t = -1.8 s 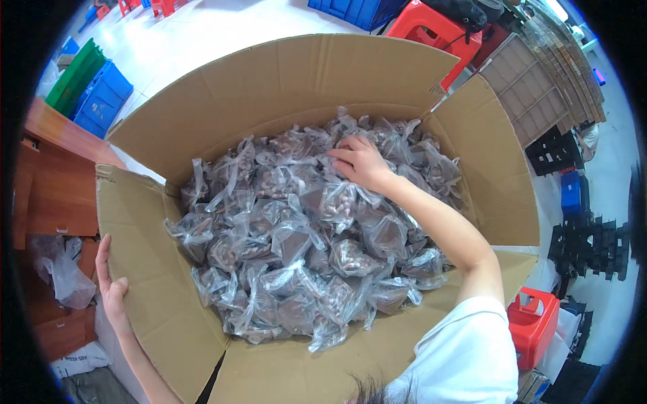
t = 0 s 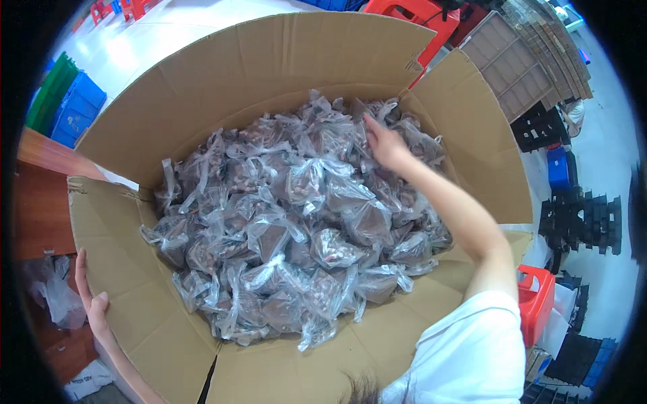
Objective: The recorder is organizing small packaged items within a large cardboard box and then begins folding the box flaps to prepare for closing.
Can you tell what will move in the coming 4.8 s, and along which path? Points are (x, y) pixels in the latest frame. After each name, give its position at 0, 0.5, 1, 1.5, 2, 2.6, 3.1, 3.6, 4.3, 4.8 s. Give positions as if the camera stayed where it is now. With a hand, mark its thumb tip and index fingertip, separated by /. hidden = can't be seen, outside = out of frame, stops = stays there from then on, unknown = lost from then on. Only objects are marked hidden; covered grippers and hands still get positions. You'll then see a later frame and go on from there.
large cardboard box: (298, 217) (297, 218) (305, 214) (302, 213) (303, 212) (310, 211) (306, 219) (310, 217) (298, 219) (300, 217)
clear bag of brown beads: (305, 185) (304, 185) (407, 107) (394, 117) (388, 116) hidden hidden hidden hidden hidden
left hand: (99, 301)/(81, 251) (99, 298)/(80, 245) (99, 298)/(80, 249) (99, 301)/(78, 254) (102, 293)/(85, 244) (107, 292)/(87, 243) (105, 292)/(84, 242) (106, 293)/(85, 242) (113, 297)/(91, 243) (114, 295)/(93, 242)
right hand: (367, 136)/(367, 119) (300, 207)/(297, 175) (399, 95)/(416, 106) (385, 116)/(390, 105) (384, 111)/(391, 109) (416, 165)/(425, 147) (401, 164)/(410, 143) (418, 125)/(417, 124) (344, 109)/(345, 98) (328, 110)/(332, 97)

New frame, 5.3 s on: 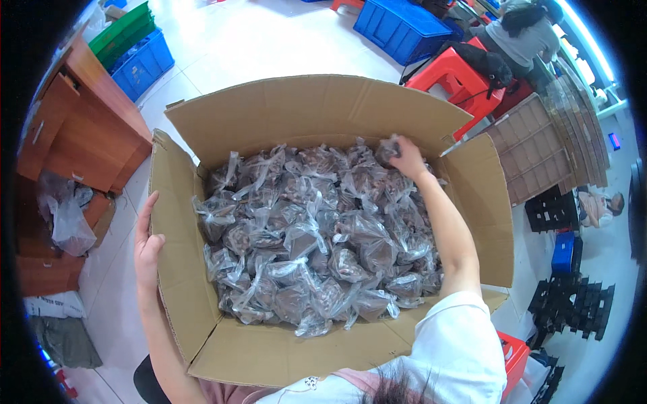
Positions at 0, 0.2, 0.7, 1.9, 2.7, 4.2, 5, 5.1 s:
large cardboard box: (323, 234) (322, 234) (325, 235) (322, 247) (335, 249) stops
small clear bag of brown items: (388, 153) (401, 148) (384, 155) hidden hidden hidden hidden hidden
larger clear bag of brown items: (372, 245) (372, 245) (372, 245) (368, 240) (382, 243) (360, 230) stops
left hand: (158, 241)/(154, 194) (156, 244)/(152, 196) (159, 241)/(156, 193) (149, 229)/(146, 186) (359, 240)/(366, 219) (359, 247)/(377, 228) (349, 273)/(362, 265) (352, 272)/(366, 262)
right hand: (391, 157)/(394, 139) (404, 156)/(406, 138) (393, 143)/(397, 142) (379, 257)/(387, 228) (405, 241)/(409, 222) (442, 223)/(451, 222) (406, 255)/(410, 235) (415, 250)/(417, 233)

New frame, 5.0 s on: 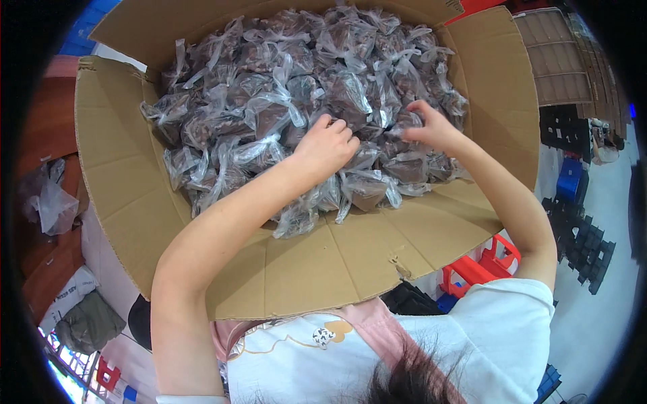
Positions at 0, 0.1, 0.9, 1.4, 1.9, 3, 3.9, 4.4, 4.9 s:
large cardboard box: (303, 121) (303, 121) (303, 121) (303, 121) (303, 121) (303, 121) (303, 121) (284, 162) (285, 151)
knotted clear bag of brown items: (365, 190) (365, 190) (362, 191) (369, 191) (383, 178) (326, 172) hidden hidden hidden
left hand: (337, 152)/(353, 142) (340, 150)/(357, 138) (349, 158)/(365, 135) (345, 149)/(364, 128) (336, 152)/(355, 125) (333, 144)/(346, 121) (151, 221)/(148, 180) (118, 224)/(96, 196) (125, 224)/(109, 193)
right hand: (408, 132)/(411, 109) (418, 127)/(420, 107) (370, 206)/(372, 177) (389, 202)/(375, 174) (402, 187)/(385, 159) (339, 198)/(336, 178) (356, 199)/(338, 176) (357, 185)/(356, 154) (343, 181)/(350, 168)

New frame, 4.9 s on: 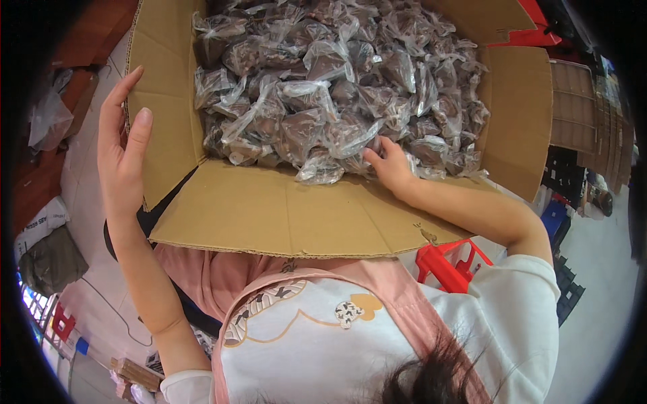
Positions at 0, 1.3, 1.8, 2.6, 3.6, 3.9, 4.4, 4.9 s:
large cardboard box: (339, 96) hidden (332, 94) (324, 92) (333, 93) (337, 95) (331, 100) (330, 100)
small knotted bag of brown items: (382, 157) (382, 153) (388, 151) (416, 143) (435, 122) (429, 113) (417, 151) (385, 161)
right hand: (364, 150)/(373, 141) (392, 175)/(380, 166) (380, 165)/(399, 132) (423, 134)/(424, 122) (401, 155)/(398, 148) (419, 121)/(433, 95) (407, 141)/(431, 130) (391, 175)/(387, 159)

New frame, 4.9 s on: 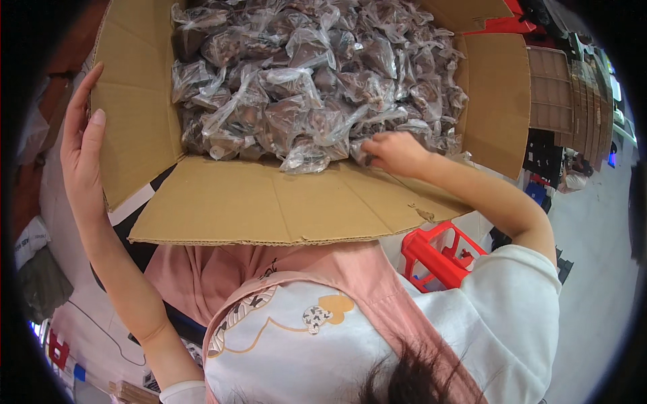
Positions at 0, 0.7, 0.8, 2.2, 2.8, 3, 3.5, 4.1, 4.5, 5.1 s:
large cardboard box: (315, 86) (311, 86) (312, 86) (323, 88) (317, 85) (315, 85) (289, 90) (275, 88) (279, 88) (279, 93)
tied clear bag of brown pieces: (329, 125) (329, 125) (329, 125) (329, 125) (329, 125) (329, 125) (310, 137) (345, 114) (328, 147) (320, 152)
right hand: (376, 163)/(371, 147) (383, 158)/(375, 142) (381, 160)/(373, 144) (367, 148)/(364, 133) (373, 159)/(373, 134) (374, 160)/(375, 138) (319, 160)/(303, 145) (367, 108)/(352, 96) (346, 165)/(348, 147) (336, 162)/(338, 153)

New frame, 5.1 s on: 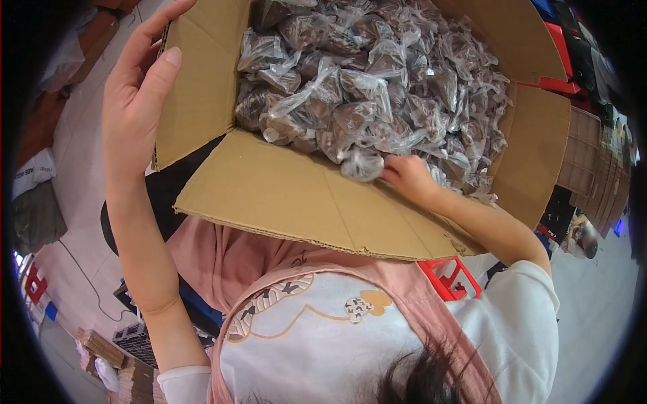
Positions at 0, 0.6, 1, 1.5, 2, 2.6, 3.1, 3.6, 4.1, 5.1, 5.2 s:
tied clear bag of brown pieces: (368, 162) (369, 159) (368, 159) (356, 156) (349, 150) hidden hidden hidden hidden hidden hidden
left hand: (168, 45)/(179, 2) (179, 52)/(191, 6) (178, 56)/(178, 9) (341, 140)/(346, 140) (335, 136)/(352, 118) (349, 137)/(355, 108) (353, 141)/(388, 94) (361, 148)/(392, 110) (339, 91)/(373, 73) (162, 76)/(163, 64) (163, 84)/(162, 69)
right hand: (379, 175)/(382, 166) (380, 175)/(374, 159) (374, 176)/(374, 156) (370, 175)/(363, 150) (371, 169)/(366, 156) (379, 135)/(386, 121) (401, 124)/(400, 140) (386, 122)/(386, 130) (376, 159)/(372, 126) (286, 133)/(256, 96) (283, 133)/(256, 90)

